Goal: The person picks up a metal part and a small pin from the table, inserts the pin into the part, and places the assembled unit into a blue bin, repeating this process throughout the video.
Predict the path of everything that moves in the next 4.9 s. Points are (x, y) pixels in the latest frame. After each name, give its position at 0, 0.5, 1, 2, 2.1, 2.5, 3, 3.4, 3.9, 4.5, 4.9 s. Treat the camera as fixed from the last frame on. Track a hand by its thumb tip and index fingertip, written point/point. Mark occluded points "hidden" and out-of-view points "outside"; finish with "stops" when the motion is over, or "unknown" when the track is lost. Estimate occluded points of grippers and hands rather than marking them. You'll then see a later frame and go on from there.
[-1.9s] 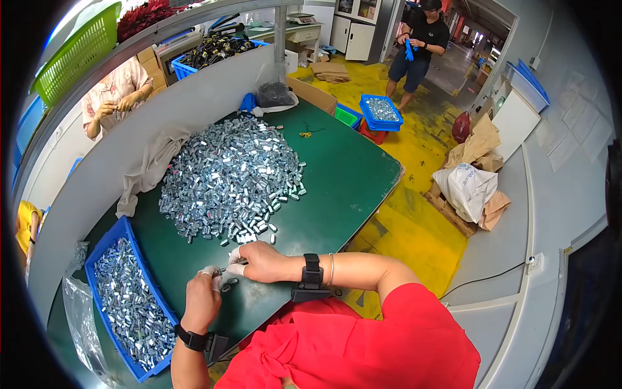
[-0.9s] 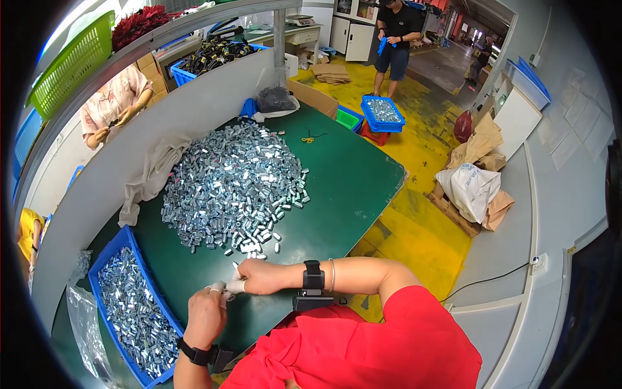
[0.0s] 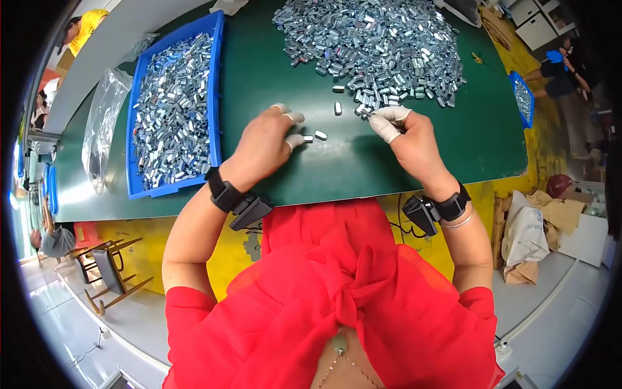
thin metal pin tool: (369, 117) (359, 120) (348, 126) (337, 119) (337, 116) (331, 109) (337, 109) (327, 108) (334, 110) (371, 117) (380, 121)
small silver metal part: (307, 139) (322, 139) (335, 125) (346, 109) (346, 106) (346, 97) (348, 97) (354, 98) (376, 103) hidden hidden
left hand: (297, 138)/(299, 123) (317, 138)/(320, 133) (327, 130)/(331, 119) (312, 108)/(318, 105) (312, 105)/(320, 102) (307, 96)/(317, 90) (310, 97)/(320, 91) (313, 95)/(325, 92) (322, 96)/(337, 93) (164, 83)/(152, 73) (339, 115)/(336, 105)
right hand: (373, 122)/(371, 118) (359, 127)/(359, 123) (345, 133)/(346, 126) (334, 123)/(334, 120) (333, 118)/(332, 115) (334, 109)/(328, 105) (333, 106)/(330, 105) (336, 93)/(323, 119) (341, 93)/(329, 122) (374, 106)/(366, 112) (382, 121)/(378, 118)

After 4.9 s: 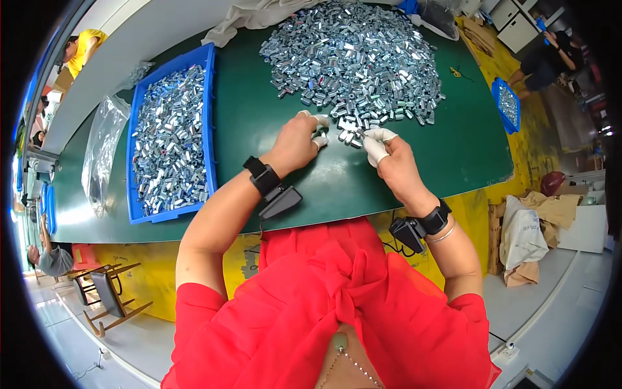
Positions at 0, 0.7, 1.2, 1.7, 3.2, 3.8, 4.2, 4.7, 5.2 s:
thin metal pin tool: (363, 142) hidden hidden hidden hidden (348, 150) (333, 139) (324, 131) (314, 127)
small silver metal part: (322, 134) hidden hidden (324, 129) hidden hidden (293, 134) (304, 112) (317, 107)
left hand: (326, 139)/(323, 129) (329, 116)/(328, 116) (318, 131)/(317, 128) (335, 124)/(339, 124) (320, 137)/(320, 128) (320, 157)/(318, 152) (310, 121)/(318, 116) (299, 107)/(312, 101) (286, 109)/(297, 99)
right hand: (365, 142)/(362, 139) (364, 137)/(360, 134) (364, 137)/(361, 135) (353, 136)/(349, 130) (346, 129)/(344, 132) (345, 150)/(350, 159) (335, 145)/(336, 140) (328, 135)/(327, 133) (323, 132)/(321, 133)

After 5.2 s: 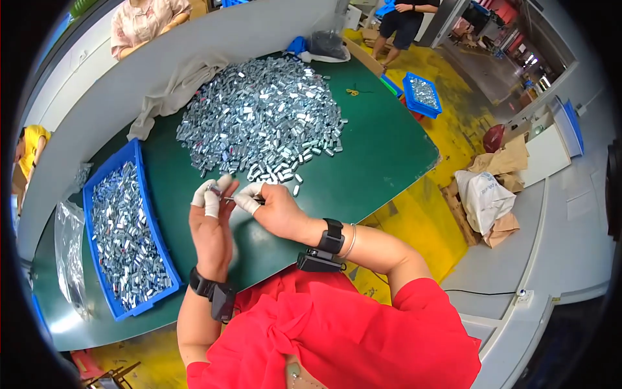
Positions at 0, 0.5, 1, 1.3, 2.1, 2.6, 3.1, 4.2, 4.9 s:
thin metal pin tool: (234, 198) (225, 222) (218, 226) (226, 221) (246, 206) (262, 205) (262, 211) (255, 219) (239, 211)
small silver metal part: (216, 191) (213, 225) hidden hidden hidden hidden hidden hidden hidden
small silver metal part: hidden hidden hidden hidden hidden (189, 186) (200, 212) (192, 204) (223, 209)
left hand: (205, 192)/(212, 180) (221, 230)/(222, 227) (212, 233)/(213, 227) (210, 231)/(213, 222) (191, 185)/(182, 162) (236, 218)/(223, 188) (194, 219)/(195, 205) (202, 206)/(199, 203) (220, 210)/(226, 200)
right hand: (241, 200)/(242, 201) (229, 221)/(234, 217) (220, 226)/(232, 228) (220, 220)/(233, 228) (254, 208)/(256, 208) (269, 207)/(270, 207) (269, 212)/(271, 212) (262, 221)/(265, 219) (238, 211)/(243, 213)

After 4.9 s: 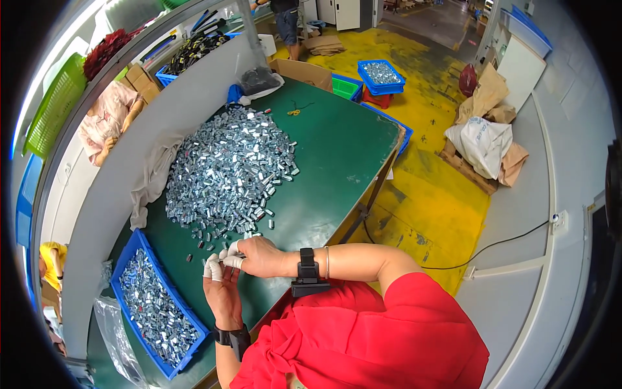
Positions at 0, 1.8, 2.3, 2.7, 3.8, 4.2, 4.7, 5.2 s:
thin metal pin tool: (227, 259) (215, 252) (225, 236) (235, 236) (230, 257) (233, 258) (223, 252) (217, 249)
small silver metal part: (217, 262) (206, 247) hidden hidden hidden hidden hidden hidden
red-marked silver metal part: (190, 258) (190, 258) (190, 258) (196, 257) (221, 262) (219, 265) (208, 252) (198, 246)
left hand: (212, 263)/(216, 253) (194, 250)/(203, 238) (147, 282)/(136, 278) (198, 256)/(197, 255) (225, 268)/(221, 257) (219, 268)/(217, 260) (200, 250)/(211, 240) (193, 251)/(202, 237)
right hand: (225, 259)/(233, 260) (211, 245)/(221, 259) (220, 230)/(226, 241) (233, 232)/(239, 242) (230, 254)/(237, 252) (234, 258)/(246, 258) (221, 252)/(225, 253) (218, 242)/(220, 251)

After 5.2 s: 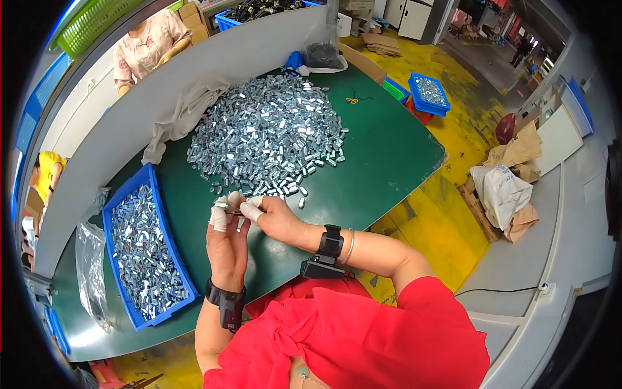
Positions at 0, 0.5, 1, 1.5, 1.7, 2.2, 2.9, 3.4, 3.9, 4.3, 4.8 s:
thin metal pin tool: (237, 213) (235, 215) (250, 215) (264, 214) (273, 209) (256, 212) (256, 230) (254, 220) (252, 216) (251, 214) (227, 223)
small silver metal part: (222, 249) (222, 249) (222, 249) (222, 249) (228, 239) (229, 236) (226, 257) (241, 219) (240, 218) (238, 215) (212, 224)
left hand: (212, 209)/(227, 197) (212, 207)/(227, 195) (163, 221)/(172, 210) (215, 244)/(210, 229) (227, 244)/(230, 231) (231, 244)/(228, 230) (232, 260)/(229, 255) (235, 213)/(244, 208) (235, 211)/(243, 206) (236, 208)/(242, 202) (207, 221)/(216, 213)
right hand: (241, 207)/(239, 216) (233, 203)/(237, 224) (239, 214)/(243, 218) (260, 204)/(260, 212) (269, 204)/(269, 210) (258, 215)/(262, 221) (261, 234)/(265, 232) (255, 221)/(255, 221) (254, 213)/(256, 223) (253, 204)/(256, 221) (230, 221)/(233, 226)

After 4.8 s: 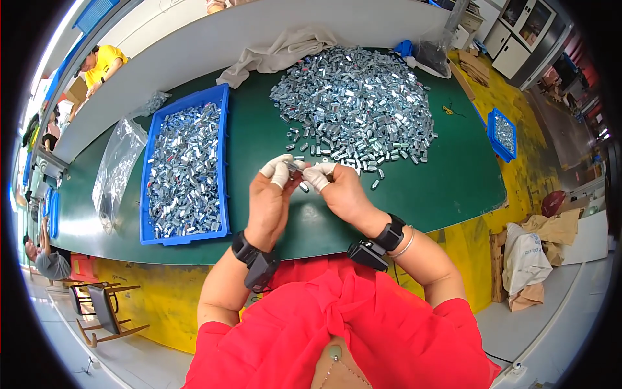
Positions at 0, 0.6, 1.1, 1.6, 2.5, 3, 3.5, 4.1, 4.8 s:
thin metal pin tool: (301, 173) (320, 170) (309, 186) (311, 199) (330, 174) (345, 179) (360, 175) (351, 179) (325, 180)
small silver metal part: hidden (300, 158) (307, 178) (297, 197) hidden hidden hidden hidden hidden
small silver metal part: hidden hidden hidden (299, 157) (299, 157) (299, 157) (299, 157) (298, 160) (316, 176)
left hand: (282, 162)/(293, 158) (196, 153)/(199, 157) (304, 170)/(313, 171) (310, 202)/(310, 187) (216, 175)/(214, 173) (208, 179)/(214, 162) (203, 131)/(204, 119) (301, 170)/(291, 160) (318, 188)/(320, 177)
right hand: (306, 172)/(305, 178) (322, 172)/(322, 171) (315, 186)/(313, 186) (316, 190)/(322, 208) (336, 174)/(333, 183) (352, 176)/(348, 183) (363, 172)/(358, 177) (356, 179)/(351, 184) (334, 178)/(336, 176)

